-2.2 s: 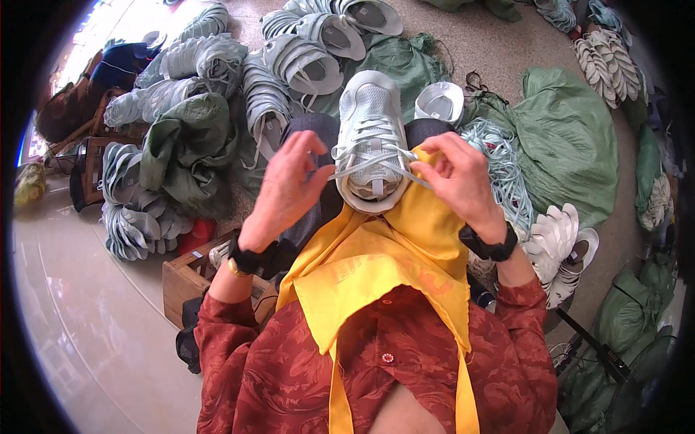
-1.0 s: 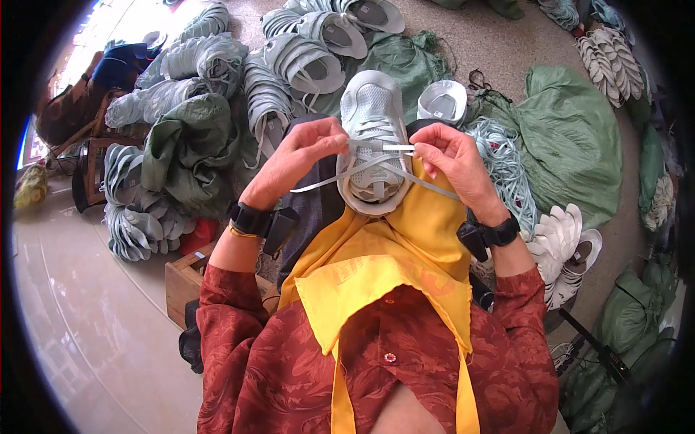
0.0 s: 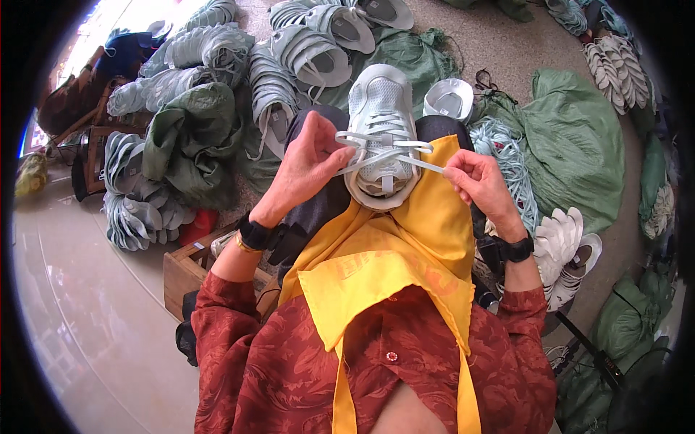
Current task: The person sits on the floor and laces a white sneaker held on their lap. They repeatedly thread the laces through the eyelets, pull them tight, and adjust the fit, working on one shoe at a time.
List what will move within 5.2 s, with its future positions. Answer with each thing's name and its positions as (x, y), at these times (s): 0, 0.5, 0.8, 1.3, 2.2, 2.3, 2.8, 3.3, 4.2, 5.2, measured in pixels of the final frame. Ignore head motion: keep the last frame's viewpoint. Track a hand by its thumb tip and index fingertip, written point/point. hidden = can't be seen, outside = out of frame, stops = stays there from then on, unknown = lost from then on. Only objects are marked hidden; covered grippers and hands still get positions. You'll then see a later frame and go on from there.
left hand: (349, 146)/(336, 140) (324, 159)/(320, 159) (298, 167)/(295, 165) (251, 178)/(246, 174) (311, 79)/(304, 89) (333, 125)/(325, 132) (349, 162)/(342, 162) (344, 151)/(338, 152) (346, 152)/(339, 152) (355, 157)/(348, 152)
right hand: (444, 171)/(448, 177) (459, 167)/(461, 162) (491, 176)/(487, 168) (501, 187)/(494, 182) (500, 111)/(485, 109) (466, 141)/(456, 135) (428, 154)/(427, 150) (423, 160)/(425, 152) (436, 172)/(444, 169) (426, 172)/(420, 160)

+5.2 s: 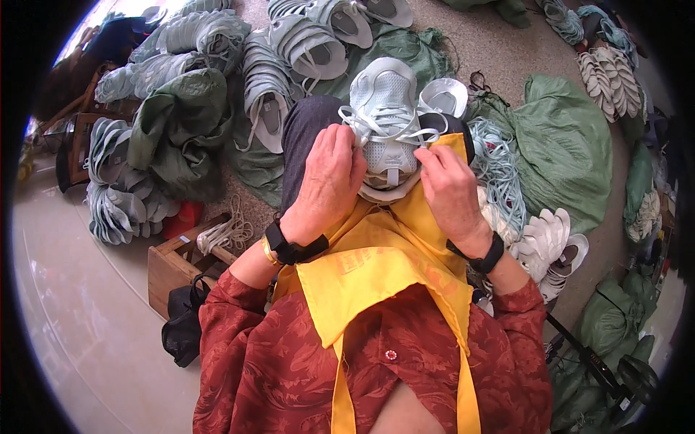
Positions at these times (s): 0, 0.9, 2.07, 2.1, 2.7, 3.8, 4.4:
pale blue shoelace: (388, 128) (385, 123) (388, 132) (388, 132) (385, 137) (366, 126) (383, 121)
left hand: (358, 149)/(352, 143) (354, 148)/(345, 146) (354, 136)/(339, 142) (354, 135)/(338, 142) (335, 133)/(335, 141) (378, 206)/(379, 177) (336, 169)/(319, 127)
right hand: (427, 168)/(422, 155) (376, 156)/(377, 145) (433, 133)/(429, 131) (433, 134)/(429, 132) (433, 145)/(428, 162) (406, 145)/(414, 135) (396, 183)/(396, 163)

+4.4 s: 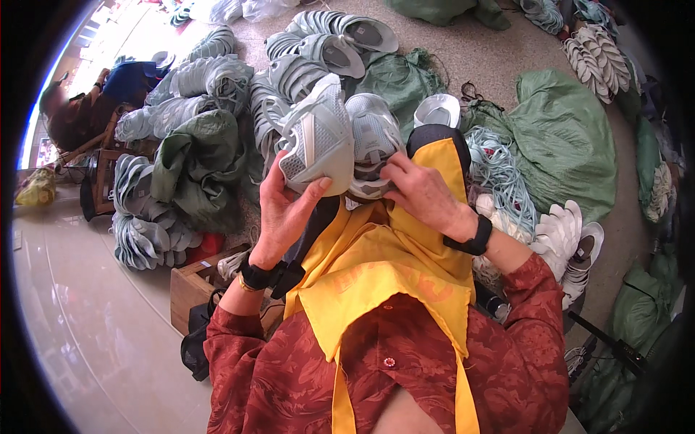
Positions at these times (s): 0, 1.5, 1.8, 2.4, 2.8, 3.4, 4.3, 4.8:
pale mesh sneaker upper: (319, 139) (511, 96) (446, 117) (375, 138) (373, 141) (370, 147) stops
pale blue shoelace: hidden hidden hidden hidden hidden hidden (482, 160) (497, 131)
left hand: (325, 181)/(309, 147) (375, 206)/(381, 186) (381, 199)/(391, 176) (364, 175)/(352, 157) (355, 171)/(348, 156) (344, 184)/(338, 169) (339, 190)/(331, 180) (344, 182)/(336, 172)
right hand: (390, 194)/(386, 174) (568, 145)/(550, 129) (476, 171)/(476, 154) (387, 211)/(388, 191) (409, 176)/(415, 160) (402, 191)/(405, 185) (480, 159)/(481, 160) (499, 127)/(497, 132)

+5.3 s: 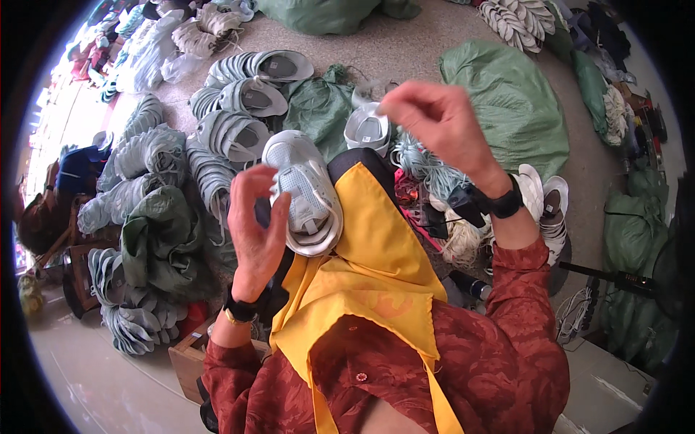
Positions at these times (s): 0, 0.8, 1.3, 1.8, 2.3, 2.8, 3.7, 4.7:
pale blue shoelace: (375, 111) (348, 151) (352, 171) (312, 195) (324, 192) (325, 191) (302, 173) (294, 177)
left hand: (284, 195)/(274, 184) (245, 182)/(251, 200) (306, 200)/(304, 209) (300, 202)/(286, 199) (292, 210)/(279, 201) (294, 201)/(280, 198) (295, 180)/(281, 177) (289, 186)/(279, 183)
right hand: (389, 108)/(379, 111) (466, 120)/(463, 125) (415, 137)/(411, 132) (322, 197)/(322, 184) (327, 196)/(331, 186) (328, 194)/(333, 188) (312, 170)/(313, 167) (304, 170)/(307, 167)

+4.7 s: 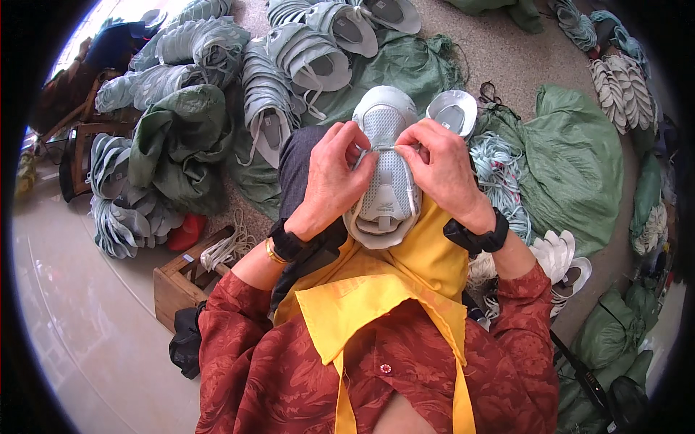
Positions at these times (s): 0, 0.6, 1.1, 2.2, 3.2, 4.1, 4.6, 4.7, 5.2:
left hand: (373, 154)/(364, 146) (372, 151)/(370, 141) (350, 138)/(350, 134) (317, 151)/(314, 146) (112, 142)/(112, 141) (89, 194)/(89, 192) (99, 161)/(99, 162) (96, 161)/(96, 163) (328, 202)/(318, 205)
right hand: (401, 147)/(405, 145) (392, 146)/(395, 140) (403, 149)/(402, 138) (425, 157)/(425, 153) (523, 191)/(520, 183) (582, 228)/(581, 222) (576, 208)/(573, 210) (580, 205)/(577, 206) (439, 177)/(435, 171)

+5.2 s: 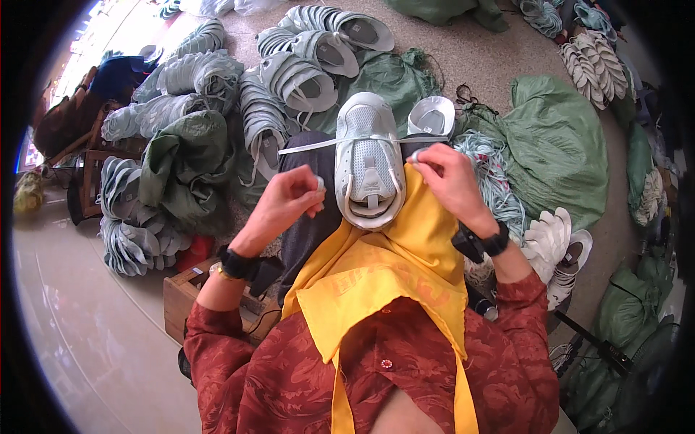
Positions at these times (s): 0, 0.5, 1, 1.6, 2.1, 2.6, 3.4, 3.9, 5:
left hand: (323, 193)/(315, 197) (340, 138)/(331, 136) (339, 138)/(333, 138) (342, 139)/(337, 139) (345, 140)/(342, 138) (347, 138)/(336, 137) (358, 152)/(344, 141) (355, 152)/(349, 138) (351, 150)/(345, 138)
right hand: (419, 162)/(415, 158) (397, 128)/(391, 123) (391, 130)/(388, 124) (384, 136)/(385, 130) (385, 136)/(387, 132) (384, 135)/(391, 131) (388, 149)/(389, 134) (395, 144)/(392, 136) (380, 152)/(380, 149)

